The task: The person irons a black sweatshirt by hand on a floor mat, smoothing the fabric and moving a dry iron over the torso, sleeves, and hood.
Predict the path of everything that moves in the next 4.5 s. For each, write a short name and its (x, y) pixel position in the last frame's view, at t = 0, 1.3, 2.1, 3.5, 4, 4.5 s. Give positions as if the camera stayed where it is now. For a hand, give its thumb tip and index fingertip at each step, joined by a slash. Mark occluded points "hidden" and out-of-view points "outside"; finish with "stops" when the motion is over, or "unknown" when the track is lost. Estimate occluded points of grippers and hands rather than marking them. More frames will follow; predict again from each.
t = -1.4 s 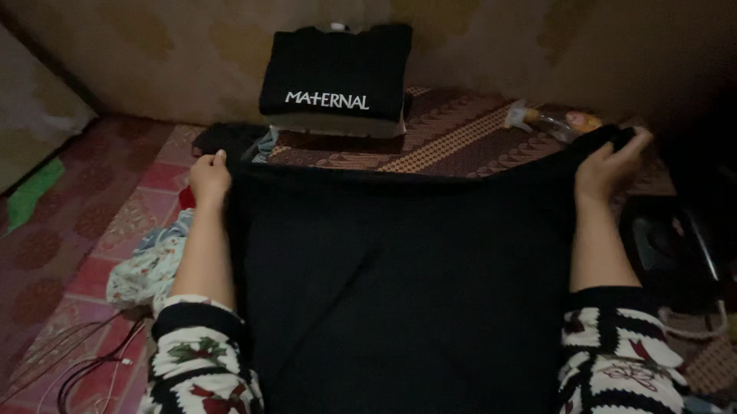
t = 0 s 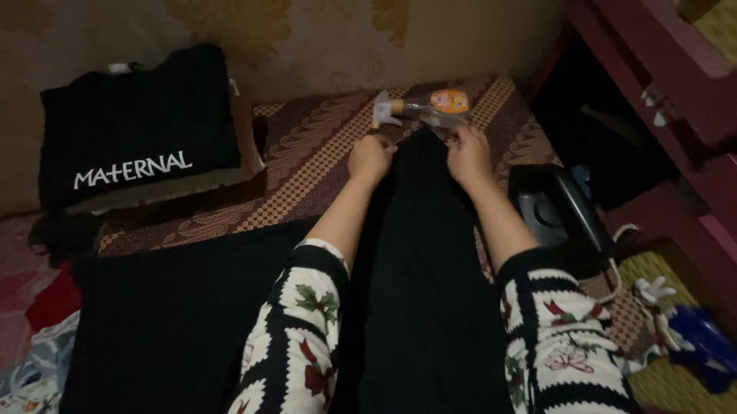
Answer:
plain black shirt: (386, 310) (368, 347) (362, 397) (379, 332) (366, 339) (383, 338)
left hand: (396, 150)/(385, 147) (234, 296)/(226, 288) (394, 191)/(390, 197) (394, 168)/(395, 169) (361, 183)/(350, 161) (405, 147)/(388, 154)
right hand: (452, 142)/(452, 127) (477, 276)/(478, 247) (435, 300)/(443, 296) (429, 197)/(425, 189) (436, 157)/(440, 139) (442, 228)/(466, 236)

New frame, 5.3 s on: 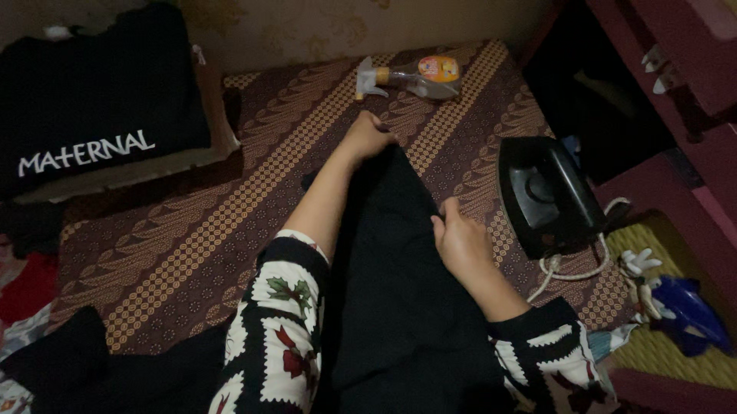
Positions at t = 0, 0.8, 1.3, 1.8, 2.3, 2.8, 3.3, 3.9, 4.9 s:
plain black shirt: (374, 334) (342, 341) (344, 343) (351, 343) (359, 335) (380, 320) (345, 353) (355, 343) (384, 299)
black electric iron: (548, 195) (548, 195) (548, 195) (548, 195) (519, 206) (437, 221) (403, 181) (401, 160) (456, 200)
left hand: (393, 137)/(377, 121) (317, 181)/(302, 195) (300, 170)/(287, 175) (365, 227)/(326, 173) (362, 136)/(354, 132) (388, 123)/(377, 120) (318, 174)/(296, 190) (301, 173)/(297, 181) (385, 121)/(387, 118)
right hand: (433, 216)/(444, 212) (378, 143)/(393, 137) (385, 135)/(398, 131) (383, 202)/(394, 163) (527, 193)/(532, 157) (452, 209)/(443, 160) (421, 169)/(409, 123) (412, 134)/(406, 95) (473, 193)/(459, 154)

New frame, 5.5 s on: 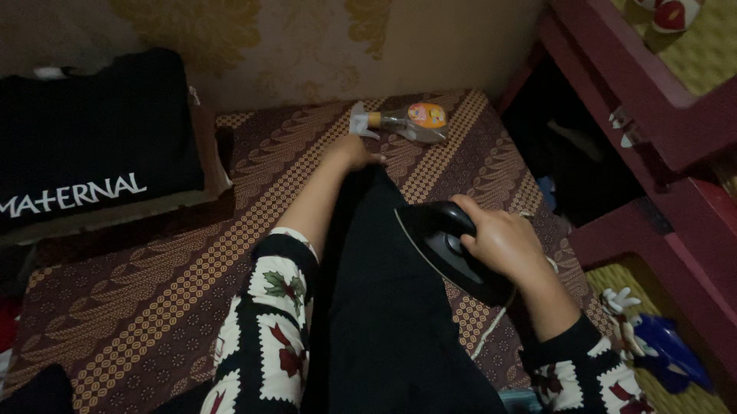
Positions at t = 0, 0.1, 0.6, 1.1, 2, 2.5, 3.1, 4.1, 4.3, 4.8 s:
plain black shirt: (368, 345) (368, 345) (374, 348) (320, 398) (294, 407) outside outside outside outside (313, 388)
black electric iron: (451, 248) (450, 248) (425, 224) (395, 204) (380, 218) (302, 262) (366, 254) (311, 262) (357, 252) (342, 222)
left hand: (383, 159)/(357, 153) (385, 163)/(367, 156) (380, 149)/(365, 141) (307, 212)/(281, 228) (295, 272)/(268, 283) (287, 289)/(278, 294) (282, 315)/(268, 311) (237, 242)/(245, 248) (259, 219)/(254, 226) (270, 212)/(263, 219)
right hand: (464, 239)/(450, 205) (461, 236)/(450, 203) (438, 211)/(433, 173) (404, 186)/(398, 150) (396, 208)/(384, 190) (317, 248)/(306, 232) (379, 237)/(375, 228) (332, 244)/(320, 232) (377, 242)/(366, 225) (356, 203)/(347, 192)

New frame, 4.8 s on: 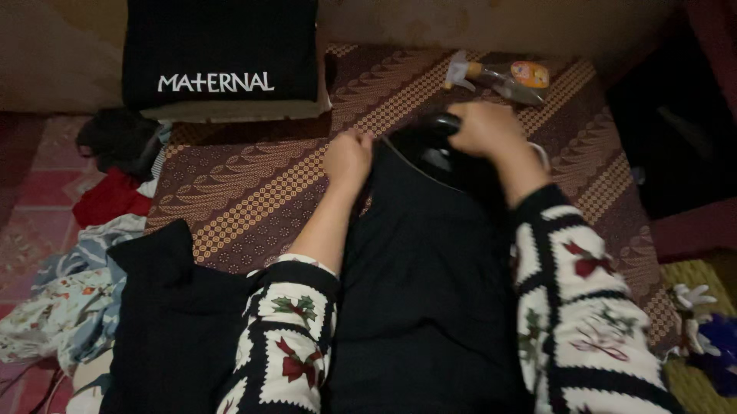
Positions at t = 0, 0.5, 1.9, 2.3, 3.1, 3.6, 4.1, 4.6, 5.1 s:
plain black shirt: (380, 299) (386, 298) (386, 298) (394, 287) (389, 316) (371, 245) (365, 258) (369, 265) (369, 307)
black electric iron: (440, 155) (495, 180) (535, 175) (604, 203) (615, 217) (623, 227) stops
left hand: (372, 137)/(362, 143) (348, 124)/(346, 134) (358, 125)/(352, 128) (388, 178)/(357, 168) (233, 272)/(234, 244) (151, 132)/(101, 104) (171, 280)/(155, 282) (111, 322)/(109, 330) (136, 346)/(118, 356)
right hand: (457, 139)/(448, 129) (513, 174)/(499, 153) (557, 166)/(553, 145) (614, 190)/(639, 161) (675, 191)/(696, 168) (545, 83)/(577, 38) (536, 232)/(561, 224) (577, 256)/(595, 247) (566, 297)/(582, 283)

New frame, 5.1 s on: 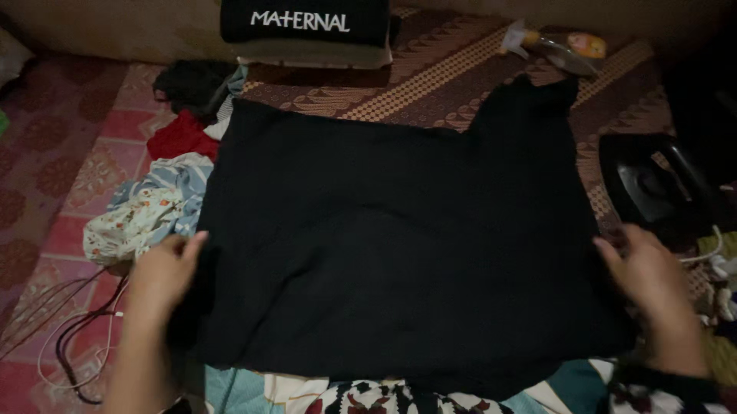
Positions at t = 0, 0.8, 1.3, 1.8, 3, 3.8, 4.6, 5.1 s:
plain black shirt: (397, 247) (382, 248) (400, 257) (392, 261) (376, 220) (412, 223) (448, 233) (423, 212)
black electric iron: (656, 182) (656, 182) (656, 182) (656, 182) (656, 182) (656, 182) (656, 182) (642, 163)
left hand: (200, 235)/(183, 244) (166, 254)/(172, 260) (202, 168)/(193, 175) (227, 118)/(214, 132) (197, 74)/(181, 82) (509, 119)/(508, 109) (563, 116)/(564, 112) (505, 99)/(514, 82)
right hand: (593, 248)/(612, 239) (536, 243)/(553, 211) (576, 185)/(612, 173) (530, 96)/(566, 99) (551, 53)/(586, 28) (621, 163)/(624, 161) (586, 188)/(592, 195) (669, 155)/(705, 128)

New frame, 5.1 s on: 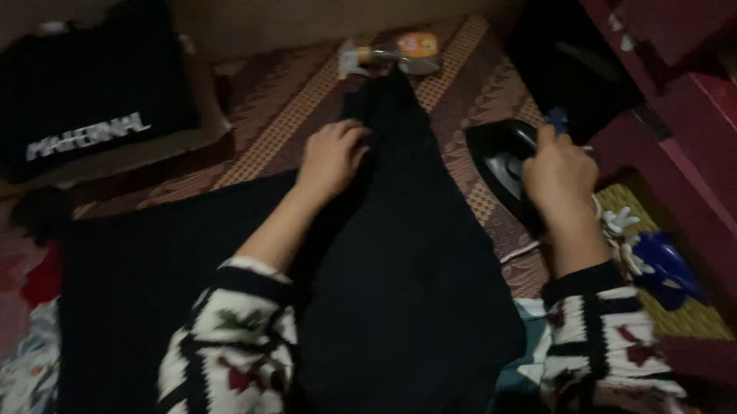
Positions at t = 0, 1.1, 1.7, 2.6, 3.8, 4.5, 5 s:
plain black shirt: (328, 287) (300, 302) (300, 302) (300, 302) (300, 302) (287, 313) (287, 314)
black electric iron: (512, 167) (426, 169) (441, 172) (461, 204) (365, 233) (352, 195) (347, 204)
left hand: (360, 152)/(361, 132) (111, 227)/(67, 223) (112, 227)/(68, 224) (99, 238)/(63, 256) (116, 232)/(75, 227) (229, 195)/(221, 191) (250, 180)/(240, 183)
right hand: (528, 160)/(548, 125) (448, 147)/(438, 107) (464, 154)/(457, 111) (473, 189)/(462, 167) (378, 223)/(366, 206) (366, 189)/(360, 170) (360, 195)/(363, 178)

